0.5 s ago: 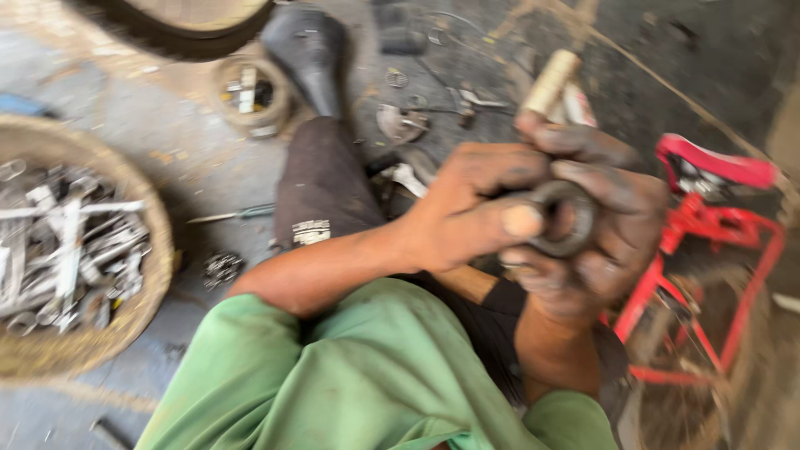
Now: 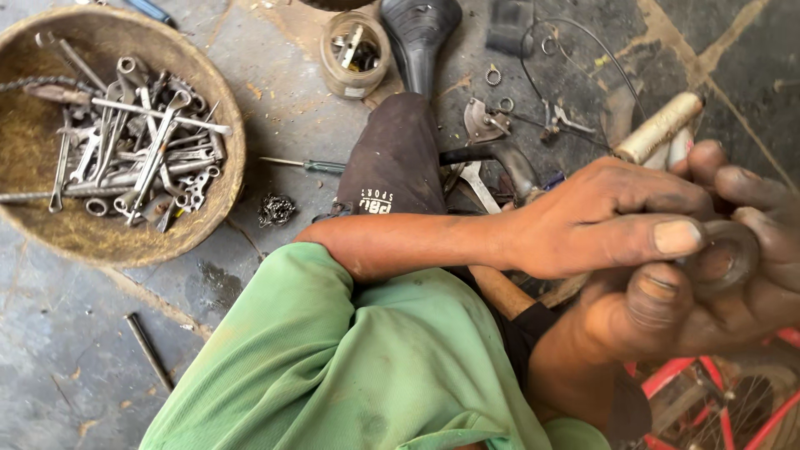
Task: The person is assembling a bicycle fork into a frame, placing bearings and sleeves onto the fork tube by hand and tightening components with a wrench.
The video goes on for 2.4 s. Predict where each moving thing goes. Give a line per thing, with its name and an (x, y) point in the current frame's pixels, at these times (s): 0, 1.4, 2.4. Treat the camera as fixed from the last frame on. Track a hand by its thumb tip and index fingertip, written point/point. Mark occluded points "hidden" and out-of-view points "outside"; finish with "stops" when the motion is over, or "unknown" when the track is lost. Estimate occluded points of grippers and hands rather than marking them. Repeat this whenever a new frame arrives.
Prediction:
dark metal bearing ring: (719, 259) (516, 250) (475, 224)
black bicycle fork: (500, 155) (504, 152) (406, 95)
left hand: (677, 240)/(694, 247) (616, 187)/(650, 179) (460, 27)/(470, 15)
right hand: (679, 276)/(757, 197) (541, 245)/(528, 234) (495, 210)/(489, 210)

